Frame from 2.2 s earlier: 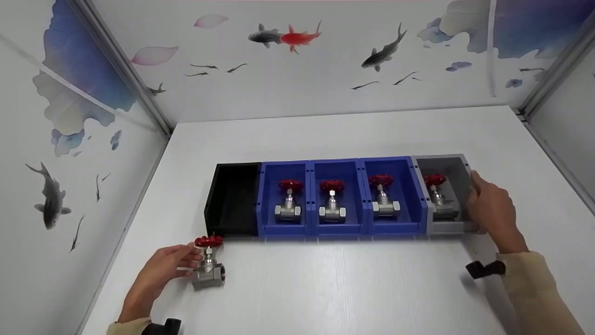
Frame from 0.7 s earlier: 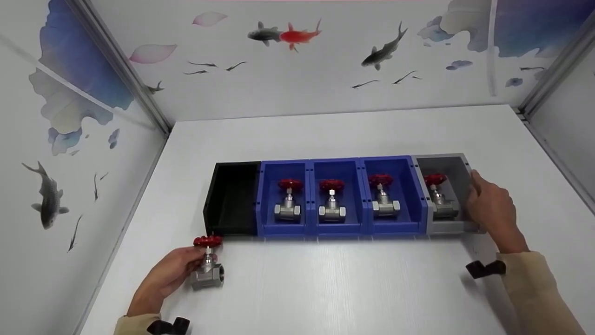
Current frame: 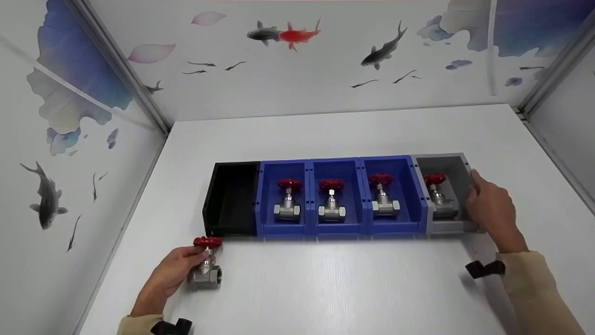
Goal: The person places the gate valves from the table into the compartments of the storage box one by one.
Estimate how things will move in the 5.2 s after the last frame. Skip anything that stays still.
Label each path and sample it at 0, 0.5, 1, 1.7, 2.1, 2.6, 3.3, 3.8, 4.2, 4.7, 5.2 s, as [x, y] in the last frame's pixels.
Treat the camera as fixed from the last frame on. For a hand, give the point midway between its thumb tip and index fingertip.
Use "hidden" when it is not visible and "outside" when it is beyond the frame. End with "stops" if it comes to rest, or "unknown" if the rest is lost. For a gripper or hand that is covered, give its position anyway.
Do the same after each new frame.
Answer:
silver gate valve with red handwheel: [207, 264] [203, 263] [203, 258] [204, 249] [206, 240] [208, 230] [211, 214] [215, 200] [218, 195] [229, 193] [237, 192]
left hand: [215, 251] [213, 250] [214, 246] [216, 236] [215, 228] [218, 219] [219, 204] [223, 190] [226, 185] [238, 184] [245, 184]

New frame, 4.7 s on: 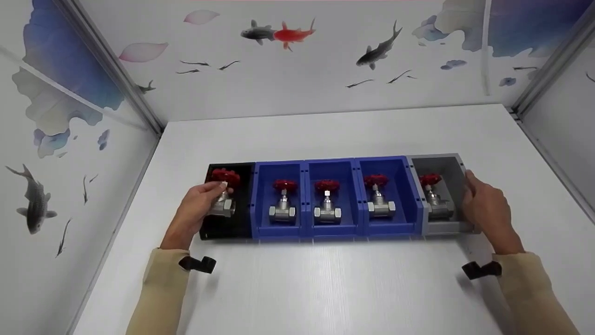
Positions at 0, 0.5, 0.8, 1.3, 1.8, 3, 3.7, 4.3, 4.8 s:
silver gate valve with red handwheel: [223, 195] [231, 194] [234, 196] [236, 197] [236, 199] stops
left hand: [233, 185] [240, 186] [243, 188] [246, 189] [245, 192] stops

